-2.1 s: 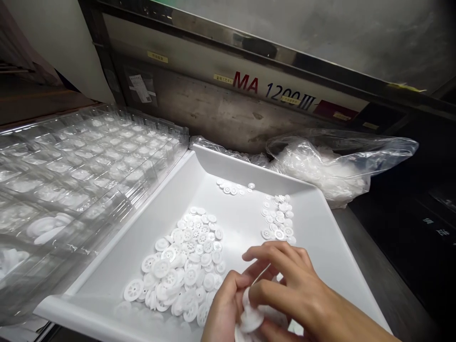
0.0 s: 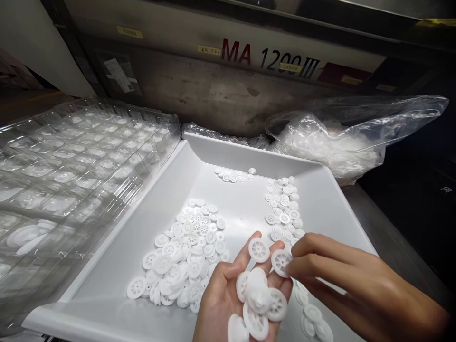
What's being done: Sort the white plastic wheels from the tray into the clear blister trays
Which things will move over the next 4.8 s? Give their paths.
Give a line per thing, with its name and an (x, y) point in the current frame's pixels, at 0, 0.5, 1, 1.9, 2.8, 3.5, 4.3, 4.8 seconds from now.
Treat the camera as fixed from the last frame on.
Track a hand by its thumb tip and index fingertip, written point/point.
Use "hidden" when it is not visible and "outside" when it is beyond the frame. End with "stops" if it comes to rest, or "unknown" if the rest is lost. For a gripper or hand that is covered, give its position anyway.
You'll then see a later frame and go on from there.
first handful of white plastic wheels: (255, 300) (253, 301) (252, 303) (186, 318) (144, 322) (200, 323) (203, 309) (201, 307)
white spoked plastic wheel: (259, 249) (257, 248) (257, 249) (190, 258) hidden hidden hidden hidden
white spoked plastic wheel: (258, 294) (255, 290) (255, 292) (191, 305) (164, 274) (210, 275) (225, 253) (223, 251)
white spoked plastic wheel: (275, 305) (273, 302) (273, 304) (208, 315) (164, 325) (221, 337) (223, 315) (230, 287)
left hand: (244, 258)/(254, 238) (242, 259)/(253, 239) (244, 258)/(251, 242) (186, 270)/(207, 244) (149, 277)/(179, 243) (205, 272)/(234, 256) (202, 264)/(221, 245) (200, 266)/(220, 243)
right hand: (299, 278)/(294, 285) (294, 276)/(287, 244) (291, 283)/(281, 247) (188, 263)/(192, 266) (170, 224)/(167, 217) (224, 276)/(217, 281) (221, 322)/(236, 295) unknown

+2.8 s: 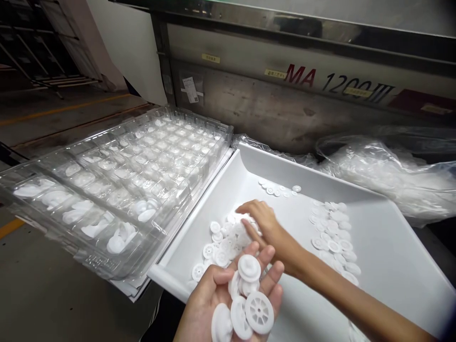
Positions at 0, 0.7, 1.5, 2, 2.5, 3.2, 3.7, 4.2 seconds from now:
first handful of white plastic wheels: (239, 304) (289, 323) (277, 311) (278, 309) (277, 307) (276, 309) (273, 309) (272, 307)
white spoked plastic wheel: (249, 268) (300, 281) (294, 265) (292, 262) (292, 261) (290, 260) (289, 260) (287, 258)
white spoked plastic wheel: (259, 313) outside (300, 324) (307, 300) (313, 278) (316, 277) hidden hidden
left hand: (239, 267)/(256, 244) (285, 277)/(313, 270) (279, 269)/(282, 257) (277, 271)/(283, 254) (277, 268)/(285, 252) (279, 269)/(282, 254) (273, 270)/(282, 252) (270, 272)/(283, 250)
right hand: (241, 224)/(235, 217) (316, 286)/(309, 289) (317, 329)/(328, 309) unknown

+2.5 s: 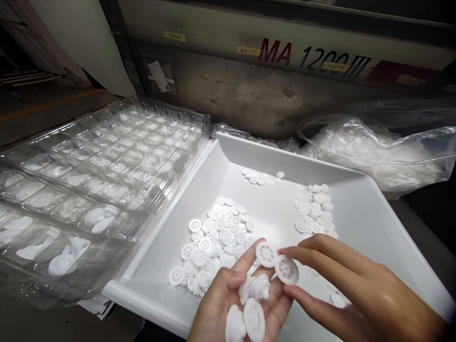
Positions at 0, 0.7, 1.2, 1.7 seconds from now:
left hand: (250, 265)/(261, 244) (251, 266)/(259, 247) (245, 267)/(259, 244) (241, 270)/(260, 242)
right hand: (292, 284)/(285, 260) (286, 280)/(275, 256) (284, 243)/(280, 231) unknown

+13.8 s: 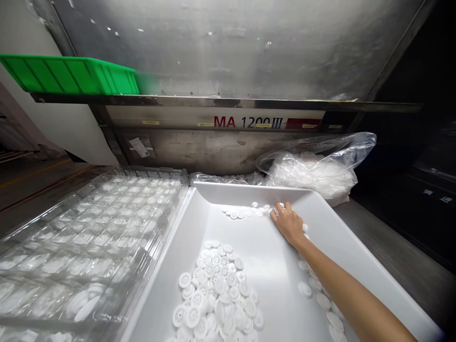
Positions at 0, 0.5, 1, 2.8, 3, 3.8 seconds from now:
second handful of white plastic wheels: (281, 213) (291, 210) (385, 300) (312, 333) (279, 320) (280, 323)
right hand: (272, 213)/(277, 208) (281, 208)/(284, 206) (365, 266)/(347, 272) unknown

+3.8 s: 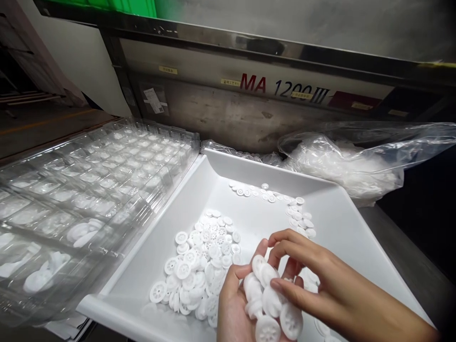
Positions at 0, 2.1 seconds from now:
right hand: (278, 281)/(275, 275) (213, 228)/(210, 223)

